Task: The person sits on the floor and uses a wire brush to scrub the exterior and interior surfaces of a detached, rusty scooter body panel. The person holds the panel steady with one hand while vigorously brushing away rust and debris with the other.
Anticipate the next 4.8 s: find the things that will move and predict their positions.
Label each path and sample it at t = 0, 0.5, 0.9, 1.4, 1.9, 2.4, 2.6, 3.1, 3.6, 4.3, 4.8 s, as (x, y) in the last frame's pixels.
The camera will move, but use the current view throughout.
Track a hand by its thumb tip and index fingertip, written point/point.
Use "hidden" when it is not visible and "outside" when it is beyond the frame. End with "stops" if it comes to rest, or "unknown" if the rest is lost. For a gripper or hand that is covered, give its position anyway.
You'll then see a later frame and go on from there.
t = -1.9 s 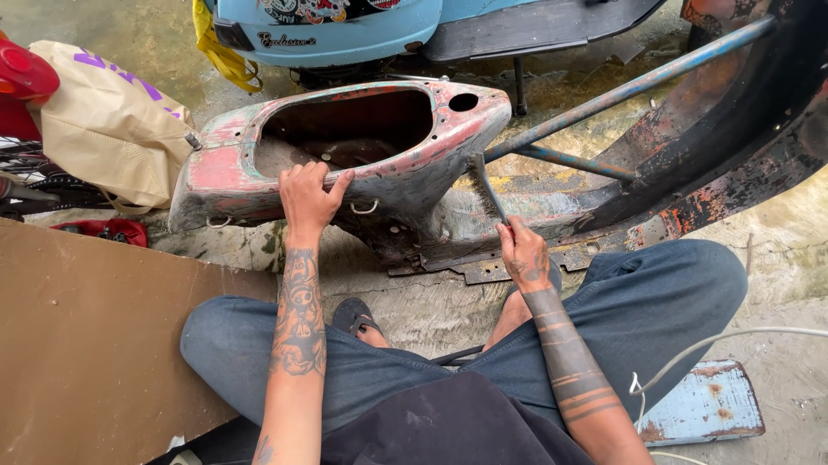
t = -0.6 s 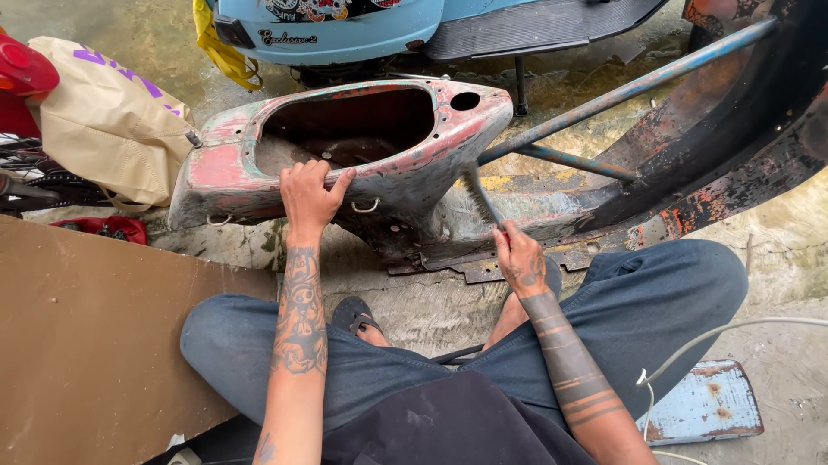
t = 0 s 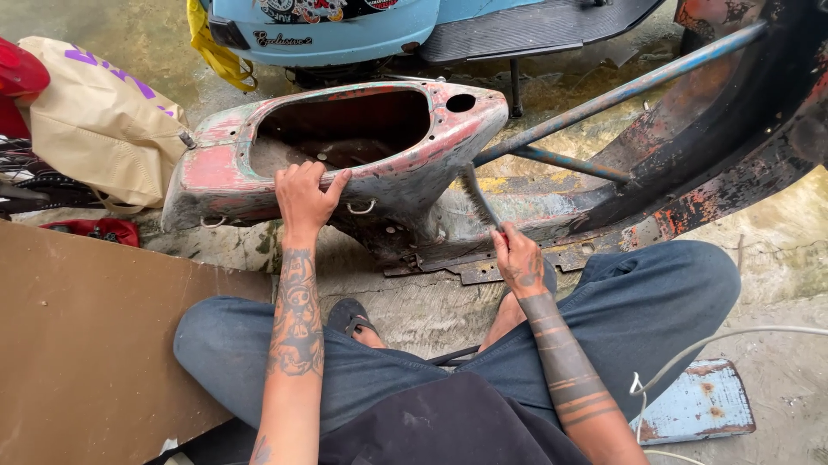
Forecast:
wire brush with red handle: (490, 216) (482, 214) (486, 211) (486, 211) (489, 211) (447, 209) (459, 183) (477, 159) (458, 170) (458, 177) (469, 157)
right hand: (493, 233)/(495, 232) (486, 236)/(489, 235) (489, 233)/(491, 234) (489, 233)/(490, 234) (494, 232)/(492, 234) (434, 222)/(430, 230) (446, 186)/(442, 196) (459, 169)/(455, 176) (441, 177)/(429, 192) (440, 186)/(435, 194) (453, 166)/(446, 176)

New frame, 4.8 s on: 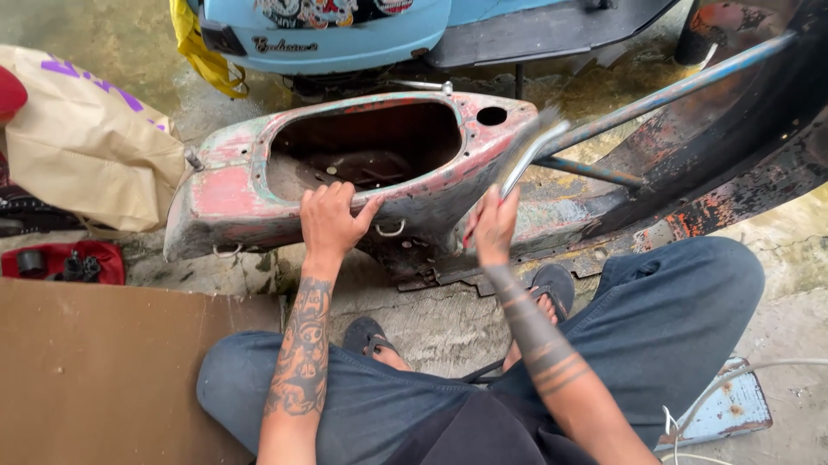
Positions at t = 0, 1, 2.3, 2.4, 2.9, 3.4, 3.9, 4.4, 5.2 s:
wire brush with red handle: (514, 176) (531, 164) (453, 261) (472, 239) (446, 271) (443, 273) (445, 267) (469, 236) (577, 204)
left hand: (383, 201)/(349, 206) (385, 209)/(351, 204) (385, 213)/(351, 205) (385, 213)/(350, 204) (385, 212)/(352, 203) (384, 211)/(353, 202) (386, 213)/(352, 202) (386, 212)/(353, 199) (424, 208)/(393, 188)
right hand: (497, 185)/(488, 196) (512, 170)/(506, 177) (440, 275)/(435, 286) (467, 245)/(452, 262) (436, 285)/(432, 294) (430, 290)/(429, 297) (435, 280)/(434, 291) (460, 261)/(456, 264) (567, 213)/(561, 220)

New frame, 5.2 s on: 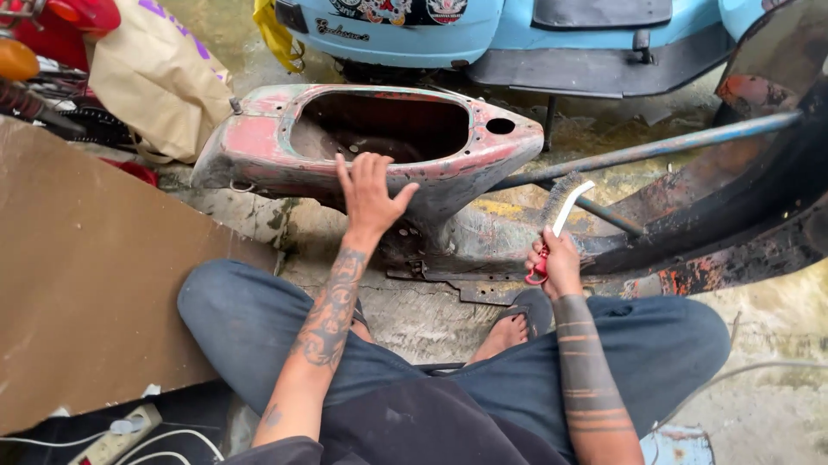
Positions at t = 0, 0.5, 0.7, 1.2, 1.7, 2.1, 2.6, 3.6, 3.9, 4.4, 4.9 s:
wire brush with red handle: (559, 222) (564, 224) (564, 225) (565, 226) (511, 226) (502, 227) (504, 226) (490, 234) (491, 235) (496, 232) (494, 226)
left hand: (415, 187)/(392, 161) (484, 178)/(460, 143) (476, 178)/(459, 143) (463, 179)/(462, 142) (349, 183)/(335, 151) (344, 189)/(314, 150) stops
right hand: (548, 228)/(541, 234) (550, 230)/(545, 235) (550, 229)/(545, 234) (551, 230)/(545, 234) (510, 243)/(520, 217) (501, 245)/(507, 214) (501, 247)/(508, 217) (492, 250)/(496, 224) (493, 250)/(498, 223) (495, 246)/(500, 216) (494, 244)/(502, 216)

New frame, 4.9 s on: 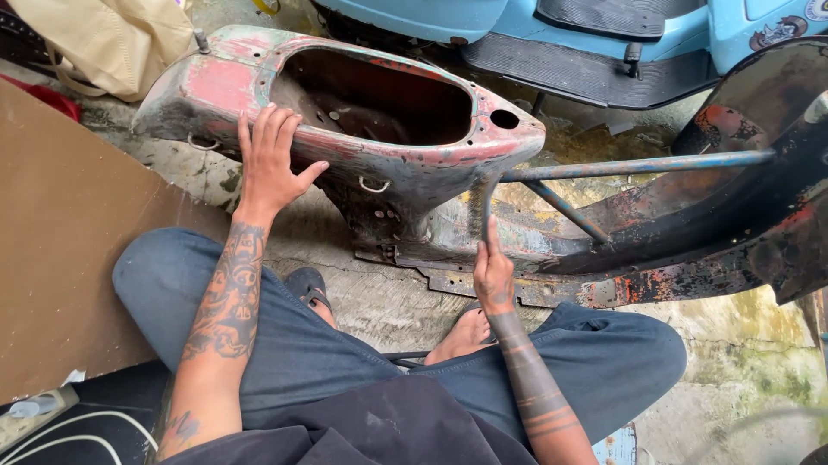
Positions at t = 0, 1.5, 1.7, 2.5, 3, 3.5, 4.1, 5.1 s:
wire brush with red handle: (485, 226) (449, 207) (442, 222) (439, 228) (440, 227) (445, 222) (451, 223) (452, 221)
right hand: (483, 245)/(495, 216) (453, 222)/(440, 227) (444, 229)/(424, 236) (446, 232)/(427, 257) (445, 233)/(430, 259) (450, 229)/(434, 257) (454, 233)/(442, 262) (455, 231)/(447, 262)

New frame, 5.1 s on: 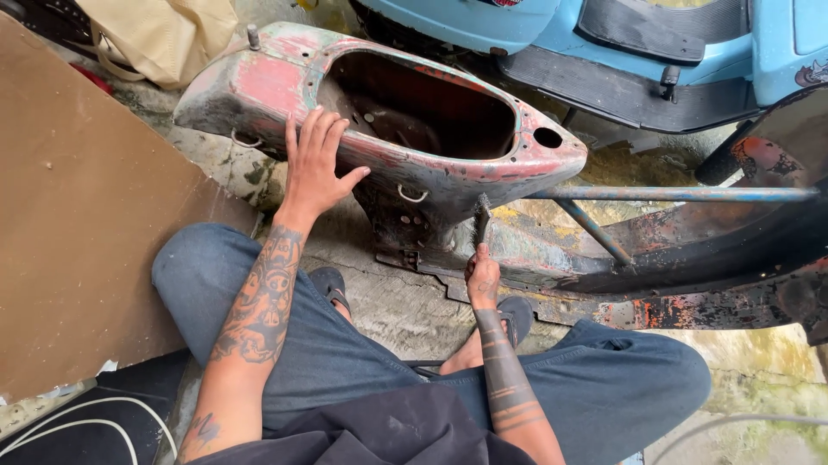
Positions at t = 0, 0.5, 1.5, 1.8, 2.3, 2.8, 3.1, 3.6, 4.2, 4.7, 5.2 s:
wire brush with red handle: (481, 234) (507, 248) (451, 218) (457, 266) (463, 252) (458, 249) (465, 248) (471, 247) (474, 243) (470, 248) (465, 251)
right hand: (483, 244)/(472, 274) (526, 253)/(490, 270) (458, 217)/(437, 253) (463, 262)/(446, 294) (477, 249)/(460, 275) (469, 250)/(448, 279) (472, 250)/(458, 282) (481, 249)/(460, 282) (485, 244)/(464, 277) (480, 249)/(457, 281) (474, 251)/(457, 284)

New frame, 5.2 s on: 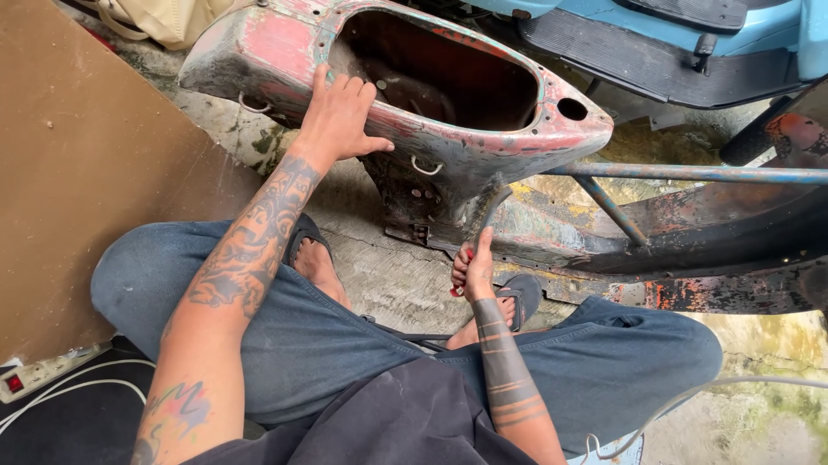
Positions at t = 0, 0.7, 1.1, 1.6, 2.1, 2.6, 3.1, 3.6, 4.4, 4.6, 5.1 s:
wire brush with red handle: (480, 227) (484, 226) (480, 223) (484, 222) (491, 218) (489, 221) (491, 222) (527, 232) (482, 228) (487, 228) (496, 224)
right hand: (490, 228)/(471, 261) (493, 227)/(472, 260) (488, 224)/(476, 256) (491, 224)/(481, 256) (494, 226)/(490, 254) (492, 228)/(491, 257) (491, 229)/(490, 259) (541, 236)/(503, 244) (486, 229)/(462, 250) (489, 230)/(467, 251) (500, 228)/(480, 249)

